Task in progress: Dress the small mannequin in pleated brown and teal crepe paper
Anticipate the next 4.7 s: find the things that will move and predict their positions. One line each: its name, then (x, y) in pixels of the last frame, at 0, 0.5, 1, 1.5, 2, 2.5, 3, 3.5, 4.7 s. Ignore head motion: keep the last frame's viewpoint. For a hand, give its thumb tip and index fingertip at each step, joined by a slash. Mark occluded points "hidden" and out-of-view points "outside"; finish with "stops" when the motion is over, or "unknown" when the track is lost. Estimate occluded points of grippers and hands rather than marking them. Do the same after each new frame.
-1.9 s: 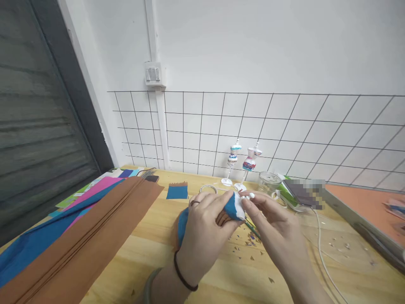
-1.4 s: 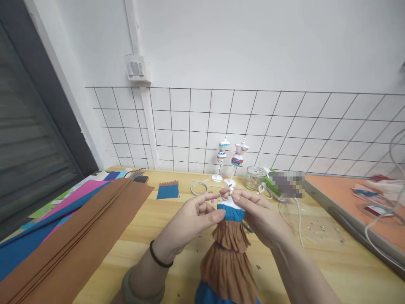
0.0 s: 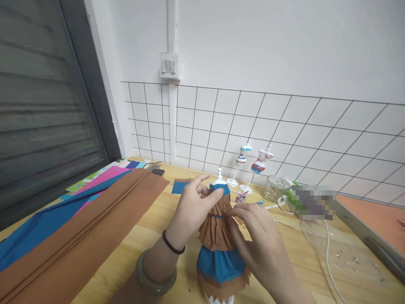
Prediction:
small mannequin in brown and teal crepe paper dress: (220, 240) (221, 241) (221, 242) (219, 242) (220, 244) (218, 244) (214, 240) (216, 243) (248, 266)
left hand: (223, 189)/(211, 175) (224, 189)/(213, 176) (225, 189)/(213, 176) (224, 188)/(212, 176) (224, 189)/(214, 176) (222, 187)/(212, 175) (219, 185)/(209, 174) (220, 184)/(212, 174) (255, 217)/(240, 189)
right hand: (235, 220)/(228, 218) (235, 220)/(227, 215) (237, 220)/(227, 215) (237, 222)/(227, 216) (237, 224)/(226, 219) (234, 228)/(226, 225) (229, 233)/(219, 227) (236, 229)/(228, 227) (258, 195)/(254, 203)

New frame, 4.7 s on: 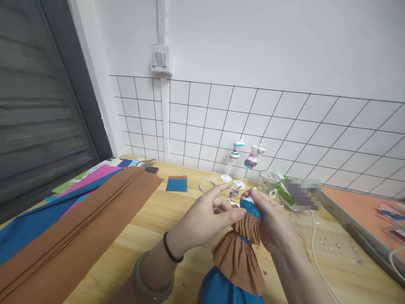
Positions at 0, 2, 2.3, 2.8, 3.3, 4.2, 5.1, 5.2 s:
small mannequin in brown and teal crepe paper dress: (239, 258) (255, 260) (235, 257) (222, 244) (218, 243) (205, 239) (218, 254) (218, 254)
yellow and black thread snips: hidden hidden hidden hidden hidden (244, 221) (257, 229) (258, 237)
left hand: (245, 211)/(233, 184) (243, 216)/(246, 222) (250, 224)/(244, 206) (229, 204)/(227, 194) (226, 200)/(212, 184) (209, 191)/(200, 176) (227, 215)/(222, 217) (226, 214)/(222, 215)
right hand: (250, 189)/(246, 197) (255, 191)/(240, 190) (258, 196)/(250, 208) (241, 193)/(226, 187) (225, 205)/(221, 193) (253, 228)/(247, 226) (266, 232)/(261, 235) (264, 236)/(262, 241)

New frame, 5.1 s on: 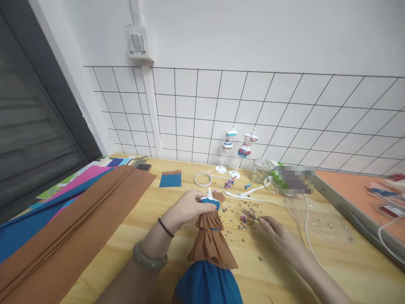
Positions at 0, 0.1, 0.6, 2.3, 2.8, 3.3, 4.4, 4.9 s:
small mannequin in brown and teal crepe paper dress: (211, 249) (211, 249) (214, 249) hidden (218, 260) (219, 263) (219, 263) (219, 246)
yellow and black thread snips: (253, 218) (254, 225) (248, 238) (241, 243) (241, 244) (240, 249) (241, 251) (257, 230)
right hand: (261, 221)/(257, 224) (260, 225)/(258, 229) (252, 247)/(249, 235) (254, 254)/(244, 235) (255, 256)/(244, 235) (254, 259)/(244, 242) (255, 259)/(244, 245) (264, 244)/(257, 224)

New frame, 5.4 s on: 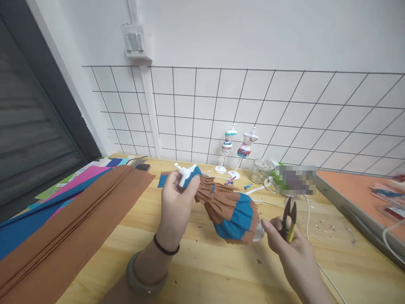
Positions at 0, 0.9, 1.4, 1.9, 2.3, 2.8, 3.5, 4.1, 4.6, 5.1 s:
small mannequin in brown and teal crepe paper dress: (220, 203) (223, 197) (244, 208) (256, 228) (248, 205) (246, 195) (247, 196) (247, 194) (250, 194) (250, 192)
yellow and black thread snips: (289, 220) (286, 214) (299, 208) (317, 209) (334, 210) (258, 226) (258, 228) (258, 228) (258, 230) (257, 226)
left hand: (198, 175)/(192, 177) (195, 174)/(190, 173) (210, 183)/(213, 190) (236, 226)/(230, 236) (231, 209)/(224, 226) (230, 205)/(226, 219) (235, 209)/(234, 214) (238, 214)/(235, 213) (239, 217)/(236, 209) (240, 218)/(237, 208)
right hand: (262, 218)/(278, 235) (271, 213)/(276, 229) (288, 203)/(285, 221) unknown

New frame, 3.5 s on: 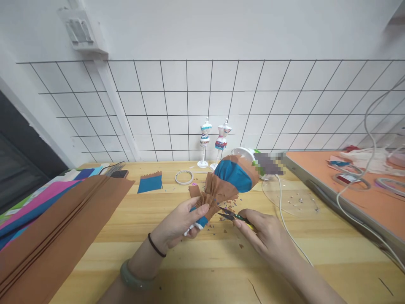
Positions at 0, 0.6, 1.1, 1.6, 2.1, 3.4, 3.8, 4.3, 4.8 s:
left hand: (211, 204)/(213, 207) (214, 207)/(214, 206) (215, 211)/(215, 202) (216, 211)/(215, 201) (218, 212)/(217, 202) (219, 211)/(217, 205) (219, 211)/(217, 205) (221, 214)/(219, 204) (223, 216)/(220, 205)
right hand: (237, 220)/(240, 227) (236, 220)/(241, 230) (236, 220)/(239, 229) (237, 218)/(241, 232) (237, 218)/(244, 234) (239, 218)/(245, 233) stops

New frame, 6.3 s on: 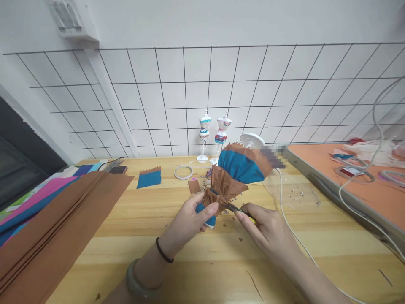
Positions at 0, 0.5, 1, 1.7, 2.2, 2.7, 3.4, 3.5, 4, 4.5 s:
small mannequin in brown and teal crepe paper dress: (228, 182) (231, 184) (231, 185) (231, 186) (232, 186) (231, 186) (203, 167) (201, 166) (201, 167) (221, 174)
yellow and black thread snips: (234, 209) (238, 211) (237, 212) (239, 212) (238, 211) (236, 208) (235, 219) (236, 218) (245, 222) (247, 225)
left hand: (218, 202)/(219, 197) (222, 208)/(223, 198) (221, 207)/(223, 196) (221, 206)/(222, 199) (220, 206)/(221, 199) (220, 206)/(220, 199) (194, 187)/(202, 201) (192, 186)/(202, 202) (189, 191)/(209, 211) (220, 202)/(210, 197)
right hand: (238, 212)/(243, 223) (238, 214)/(247, 226) (239, 216)/(248, 224) (239, 215)/(250, 226) (239, 215)/(250, 226) (241, 212)/(249, 225) (237, 219)/(234, 222) (238, 217)/(239, 227) (238, 219)/(230, 221) (237, 220)/(235, 228)

